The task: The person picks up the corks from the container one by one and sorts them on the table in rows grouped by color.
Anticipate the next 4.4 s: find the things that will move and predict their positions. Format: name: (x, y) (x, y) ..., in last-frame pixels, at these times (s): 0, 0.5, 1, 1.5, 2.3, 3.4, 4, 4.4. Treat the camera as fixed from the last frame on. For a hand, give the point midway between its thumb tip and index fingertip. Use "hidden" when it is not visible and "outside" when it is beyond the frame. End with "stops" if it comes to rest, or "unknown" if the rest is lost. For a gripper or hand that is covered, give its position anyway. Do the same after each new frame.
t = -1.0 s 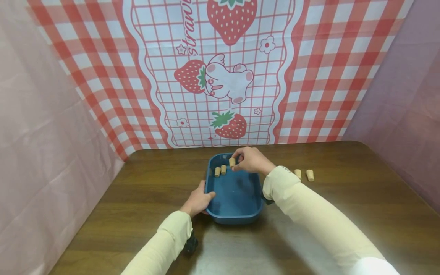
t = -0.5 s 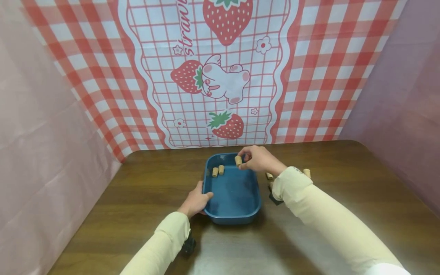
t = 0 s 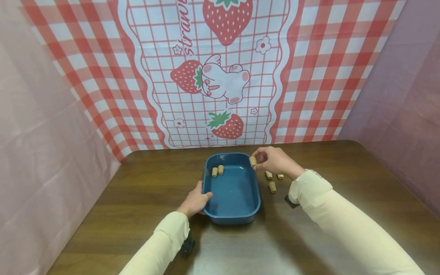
brown cork: (253, 161) (268, 168) (282, 176) (284, 185) stops
right hand: (257, 163) (272, 169) (285, 179) (289, 187) (288, 188) (288, 189) (282, 177) (266, 168)

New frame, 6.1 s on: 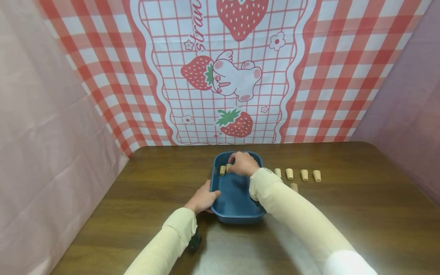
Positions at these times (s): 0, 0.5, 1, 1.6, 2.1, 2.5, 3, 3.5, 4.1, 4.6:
brown cork: (228, 168) (228, 168) (229, 168) (229, 169) (230, 166) (231, 161) (242, 159) (261, 161) (289, 171) (306, 184)
right hand: (232, 166) (234, 165) (233, 167) (233, 168) (235, 166) (235, 161) (247, 159) (266, 161) (292, 172) (310, 185)

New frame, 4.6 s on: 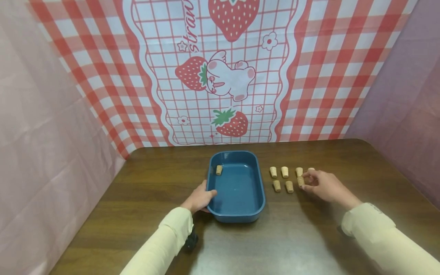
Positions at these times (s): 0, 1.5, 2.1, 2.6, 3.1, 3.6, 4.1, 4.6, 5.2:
right hand: (305, 182) (306, 185) (292, 173) (273, 166) (254, 161) (235, 160) (225, 162) (225, 166) (223, 170)

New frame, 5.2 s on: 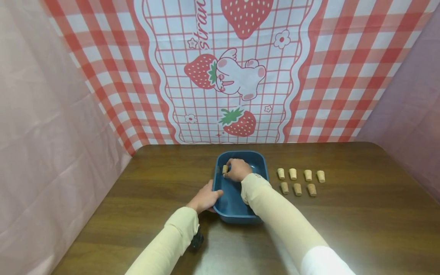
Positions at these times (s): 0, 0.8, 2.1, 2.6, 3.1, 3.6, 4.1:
brown cork: (225, 170) (227, 168) (263, 155) (293, 163) (316, 179) (327, 187) (326, 188)
right hand: (229, 170) (232, 168) (267, 156) (296, 164) (319, 180) (331, 187) (331, 189)

